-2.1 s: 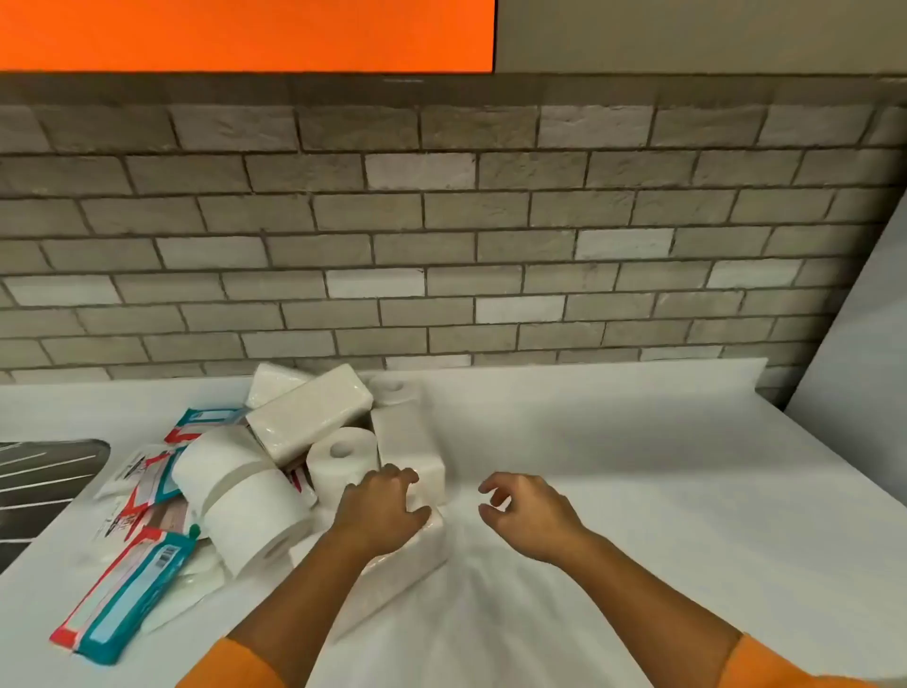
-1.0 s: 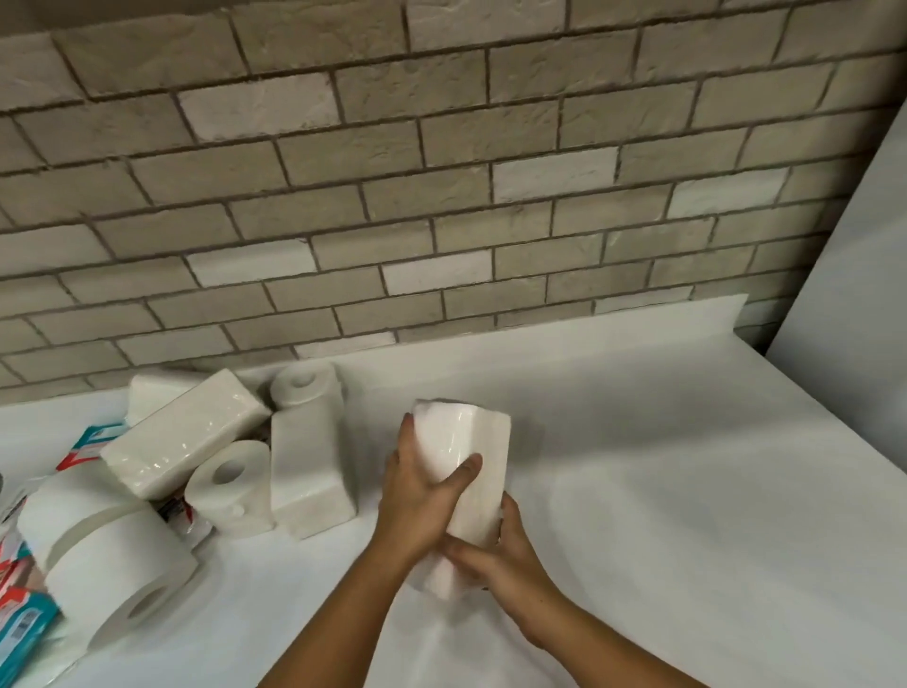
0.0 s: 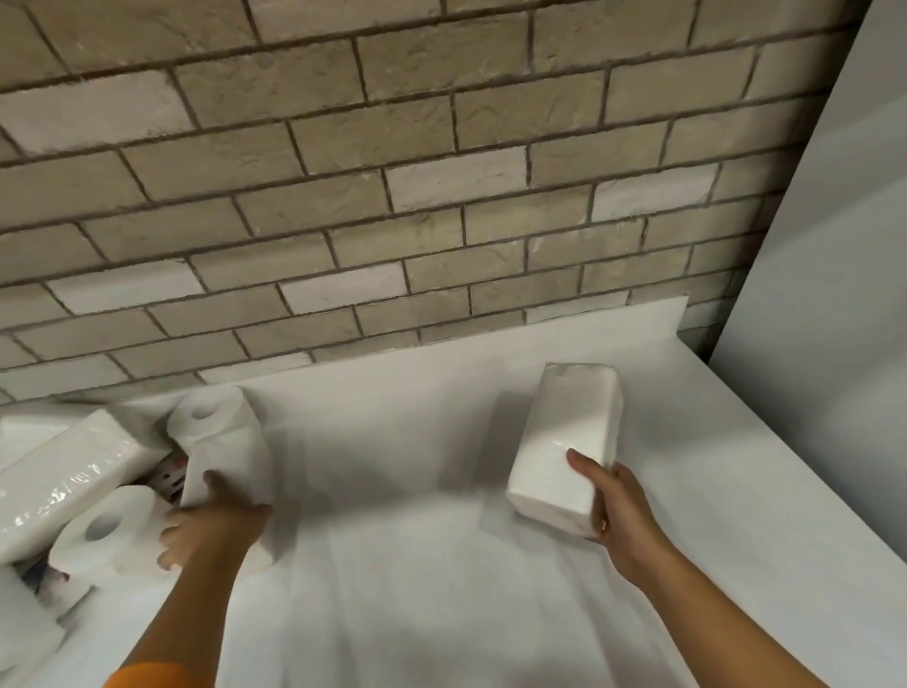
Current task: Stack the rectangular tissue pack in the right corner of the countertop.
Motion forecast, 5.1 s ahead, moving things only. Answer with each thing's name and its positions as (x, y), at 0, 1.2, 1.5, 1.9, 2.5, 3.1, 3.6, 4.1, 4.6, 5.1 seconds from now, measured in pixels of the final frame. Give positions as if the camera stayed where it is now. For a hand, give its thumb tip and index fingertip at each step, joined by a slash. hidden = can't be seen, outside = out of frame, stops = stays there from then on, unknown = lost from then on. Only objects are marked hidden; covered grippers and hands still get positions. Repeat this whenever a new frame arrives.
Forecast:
white rectangular tissue pack: (567, 447) (684, 336) (686, 331) (667, 330) stops
white rectangular tissue pack: (230, 489) (470, 424) (487, 420) (535, 417) (648, 403) (721, 366) (697, 380) stops
left hand: (278, 505)/(211, 476) (495, 440)/(438, 382) (509, 435)/(456, 374) (553, 443)/(501, 375) (565, 433)/(539, 394) (480, 446)/(481, 437) (396, 482)/(403, 472) (218, 571)/(229, 556) outside outside
right hand: (570, 459)/(582, 456) (679, 321)/(687, 351) (676, 326)/(683, 349) (649, 372)/(641, 383) (662, 390)/(685, 415) (733, 349)/(748, 378) (600, 445)/(590, 453) (379, 500)/(372, 496) (67, 510)/(69, 492) (101, 501)/(24, 454)

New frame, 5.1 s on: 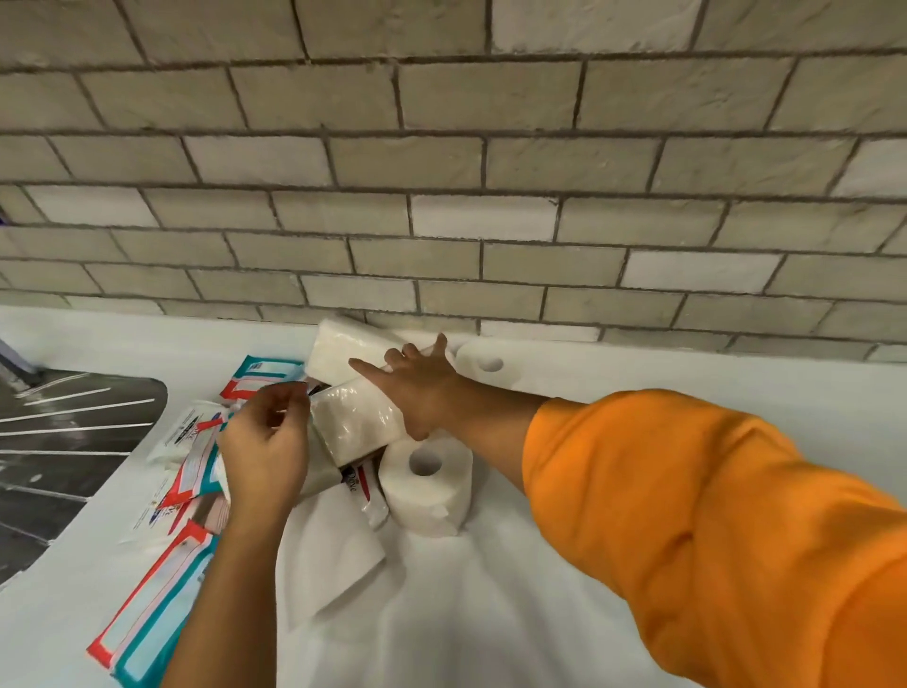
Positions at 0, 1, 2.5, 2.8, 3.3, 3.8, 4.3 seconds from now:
white rectangular tissue pack: (371, 411) (554, 527) outside outside outside outside outside
white rectangular tissue pack: (351, 350) (377, 367) (653, 399) (855, 395) outside outside outside
left hand: (300, 396)/(308, 387) (327, 402)/(359, 335) (698, 416)/(692, 419) outside/(902, 405) outside outside outside
right hand: (428, 432)/(363, 364) (556, 536)/(587, 469) outside outside outside outside outside

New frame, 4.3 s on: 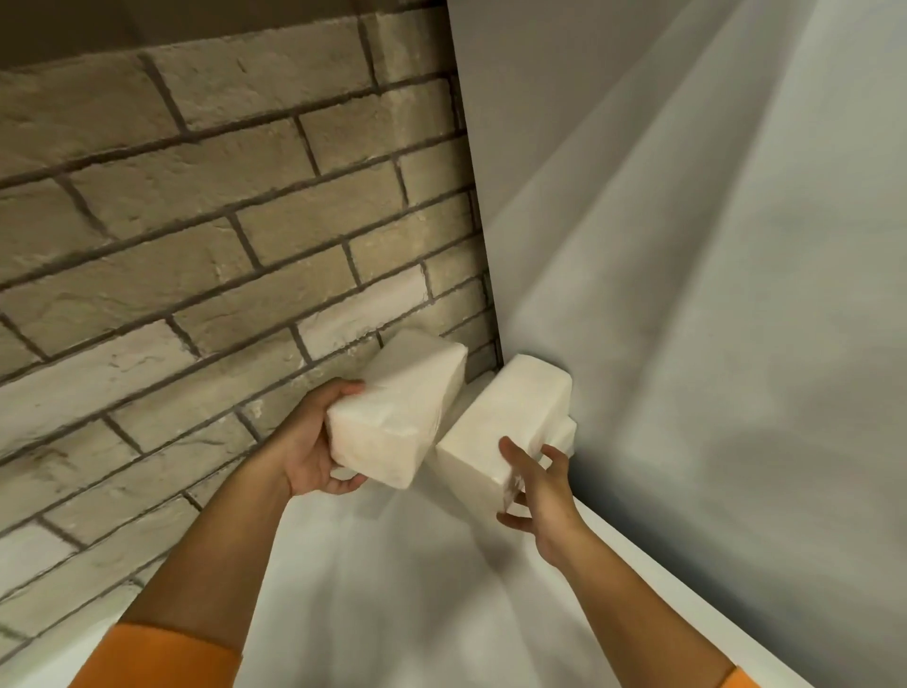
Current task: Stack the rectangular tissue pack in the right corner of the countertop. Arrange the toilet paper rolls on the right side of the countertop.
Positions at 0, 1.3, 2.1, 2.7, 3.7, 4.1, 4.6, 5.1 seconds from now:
white rectangular tissue pack: (398, 407) (453, 372) stops
white toilet paper roll: outside outside outside outside outside outside outside (294, 687)
left hand: (372, 394)/(375, 414) (411, 395)/(447, 416) (384, 574)/(402, 570) outside outside outside outside outside
right hand: (501, 443)/(536, 442) (488, 421)/(531, 434) (470, 600)/(474, 603) outside outside outside outside outside

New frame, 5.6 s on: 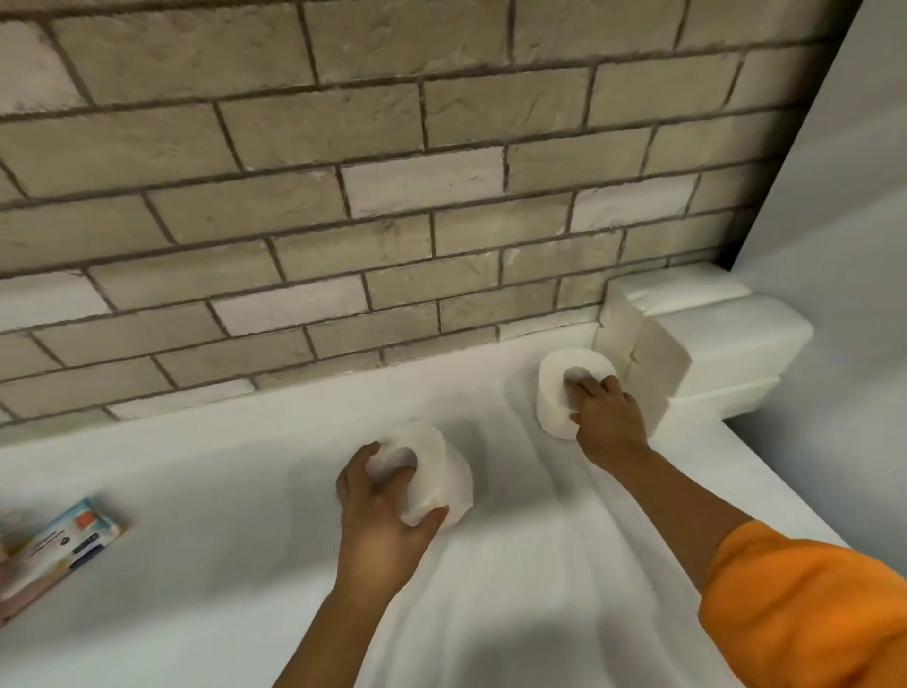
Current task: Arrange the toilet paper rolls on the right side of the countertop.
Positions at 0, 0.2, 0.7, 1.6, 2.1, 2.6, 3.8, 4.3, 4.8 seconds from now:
white toilet paper roll: (422, 475) (447, 447) (512, 392) (520, 379) (517, 389) stops
white toilet paper roll: (574, 393) (578, 380) (583, 364) (583, 363) (583, 375) stops
left hand: (448, 506)/(421, 466) (473, 475)/(449, 436) (528, 421)/(513, 379) (534, 400)/(526, 360) (504, 410)/(503, 383) (378, 487)/(384, 489) outside outside outside
right hand: (588, 429)/(577, 393) (594, 417)/(580, 380) (589, 384)/(581, 353) (578, 377)/(577, 348) (563, 422)/(559, 391) (453, 516)/(445, 491) outside outside outside

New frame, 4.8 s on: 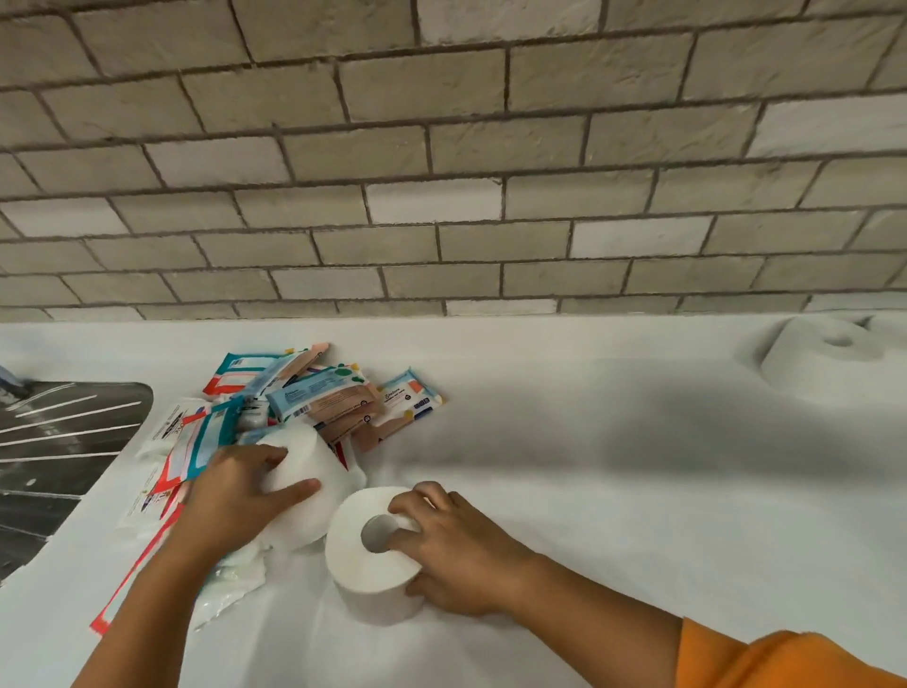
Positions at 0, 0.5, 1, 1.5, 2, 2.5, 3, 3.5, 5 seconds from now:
white toilet paper roll: (822, 359) (822, 359) (822, 359) (822, 359) (822, 359) (822, 359) (822, 359) (854, 371) (878, 363)
white toilet paper roll: (300, 482) (463, 446) (714, 381) (869, 302) (864, 309) (848, 310) (848, 311) (872, 305) (819, 329)
white toilet paper roll: (377, 553) (600, 462) (854, 389) outside outside outside outside stops
left hand: (318, 491)/(287, 464) (490, 474)/(458, 446) (777, 408)/(730, 376) outside/(905, 285) outside/(894, 286) outside/(817, 304) outside/(807, 328) outside/(888, 343) (527, 402)/(528, 394)
right hand: (412, 578)/(389, 527) (623, 490)/(617, 445) (894, 419)/(906, 377) outside outside outside outside outside/(882, 344) (577, 379)/(569, 370)

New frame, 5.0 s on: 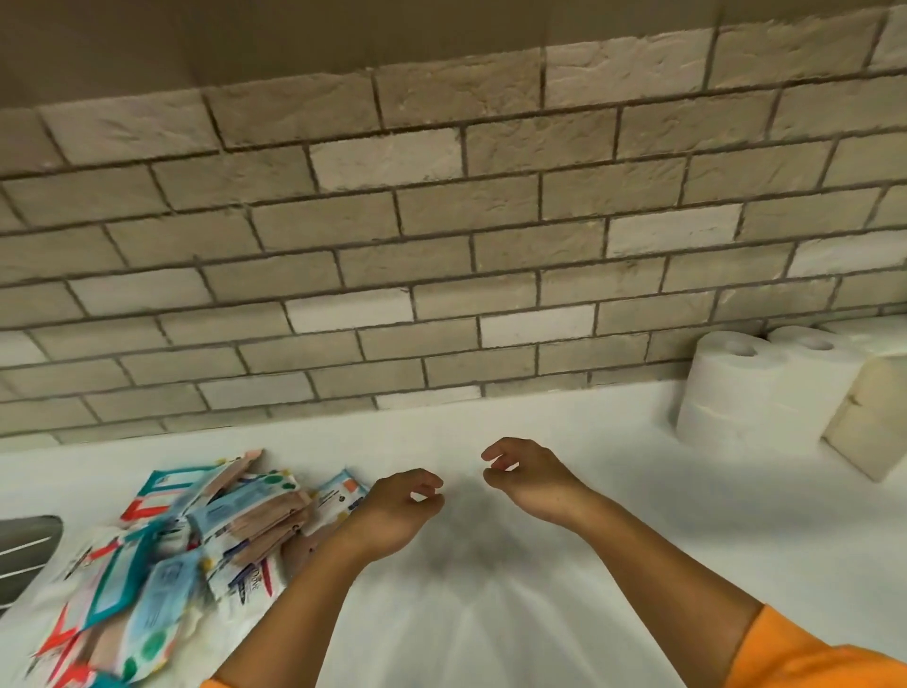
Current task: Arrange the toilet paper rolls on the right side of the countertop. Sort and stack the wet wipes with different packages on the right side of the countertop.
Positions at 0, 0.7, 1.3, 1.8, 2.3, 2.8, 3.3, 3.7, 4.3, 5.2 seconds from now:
teal and red wet wipes pack: (106, 584) (106, 584) (106, 584) (113, 568) (173, 591) (287, 629) (297, 646) (326, 641) (506, 569) (642, 533)
teal and red wet wipes pack: (82, 677) (82, 677) (82, 677) (82, 677) (82, 677) (82, 677) outside outside (371, 605) (493, 569)
left hand: (438, 497)/(442, 488) (257, 545)/(265, 538) (212, 517)/(187, 499) (152, 557)/(75, 572) (183, 574)/(202, 581) (220, 628)/(234, 624) outside (119, 660)/(116, 655) (376, 583)/(375, 572) (482, 556)/(471, 551)
right hand: (481, 469)/(475, 460) (346, 542)/(339, 533) (358, 557)/(349, 547) (329, 570)/(322, 562) (275, 593)/(280, 583) (291, 617)/(295, 598) (302, 621)/(308, 603) (345, 593)/(335, 596) (511, 595)/(508, 544) (659, 515)/(641, 512)

